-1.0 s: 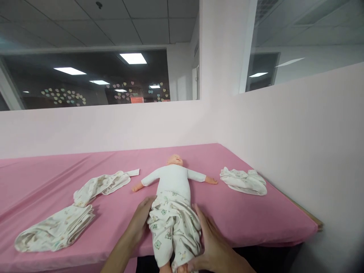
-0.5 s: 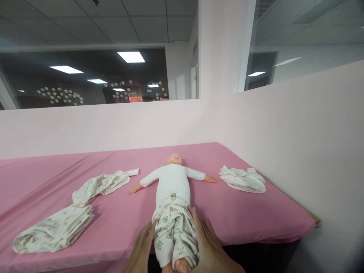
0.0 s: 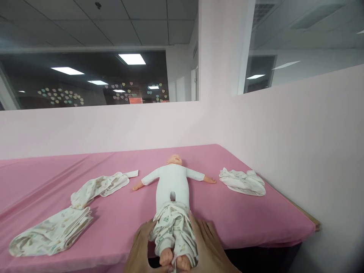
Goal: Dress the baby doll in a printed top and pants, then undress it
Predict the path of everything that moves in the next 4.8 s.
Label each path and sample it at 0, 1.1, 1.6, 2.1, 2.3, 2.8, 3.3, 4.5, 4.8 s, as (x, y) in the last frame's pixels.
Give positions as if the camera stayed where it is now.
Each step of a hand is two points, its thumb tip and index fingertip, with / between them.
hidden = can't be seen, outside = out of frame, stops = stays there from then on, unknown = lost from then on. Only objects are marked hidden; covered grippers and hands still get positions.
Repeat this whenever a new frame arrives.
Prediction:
printed baby pants: (173, 231) (177, 238) (180, 258) (177, 262) (173, 248) (172, 242) (192, 226) (191, 220) (188, 221)
left hand: (166, 255)/(152, 219) (158, 249)/(154, 217) outside/(144, 230) (146, 238)/(152, 236) (134, 224)/(137, 223) (128, 210)/(118, 213) (141, 195)/(139, 199) (155, 195)/(153, 201) (158, 188)/(144, 197)
right hand: (184, 268)/(187, 211) (201, 247)/(191, 214) (226, 260)/(209, 223) unknown

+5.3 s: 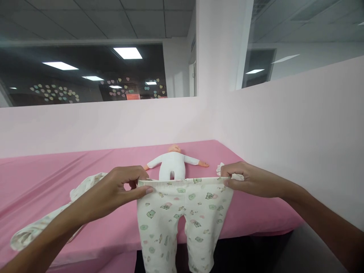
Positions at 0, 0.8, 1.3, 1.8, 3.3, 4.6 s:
printed baby pants: (182, 211) (197, 213) (203, 236) (212, 240) (206, 237) (204, 229)
left hand: (152, 185)/(143, 192) (180, 190)/(175, 186) (201, 194)/(200, 189) (204, 213)/(211, 179) (187, 225)/(191, 223) (183, 181)/(180, 175)
right hand: (223, 181)/(235, 188) (213, 182)/(223, 189) (202, 192)/(200, 196) (206, 196)/(206, 194) (221, 194)/(221, 199) (211, 183)/(196, 186)

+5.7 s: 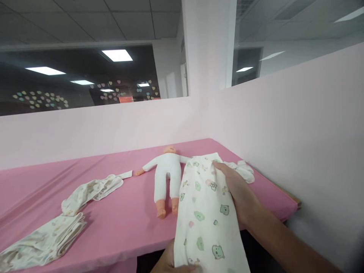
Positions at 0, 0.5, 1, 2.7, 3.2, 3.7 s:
printed baby pants: (206, 220) (207, 246) (218, 237) (199, 222) (217, 171) (222, 156)
right hand: (212, 164)/(210, 177) (218, 209)/(224, 232) (221, 197)/(197, 203) (208, 216)/(197, 206) unknown

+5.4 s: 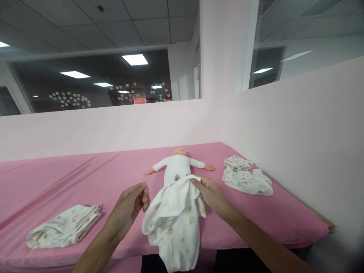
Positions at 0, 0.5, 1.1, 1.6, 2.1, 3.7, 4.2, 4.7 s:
printed baby top with white lining: (175, 218) (184, 233) (176, 190) (177, 225) (175, 225) (152, 257) (127, 257) (130, 228)
left hand: (147, 183)/(148, 198) (181, 194)/(173, 208) (105, 188)/(105, 192) (143, 203)/(139, 193) (168, 188)/(167, 192) unknown
right hand: (190, 177)/(185, 179) (184, 186)/(177, 174) (242, 172)/(240, 180) (201, 205)/(202, 203) (196, 195)/(196, 200) (194, 217)/(208, 227) (188, 208)/(207, 218) (177, 167)/(182, 172)

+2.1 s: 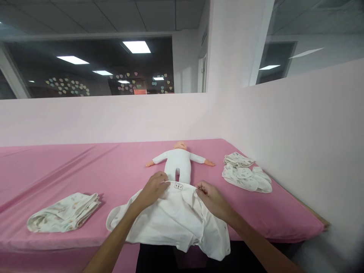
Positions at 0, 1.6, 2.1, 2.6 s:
printed baby top with white lining: (175, 216) (155, 247) (130, 247) (131, 217)
right hand: (197, 189)/(197, 194) (197, 210)/(210, 221) (192, 201)/(210, 213) (180, 160)/(185, 165)

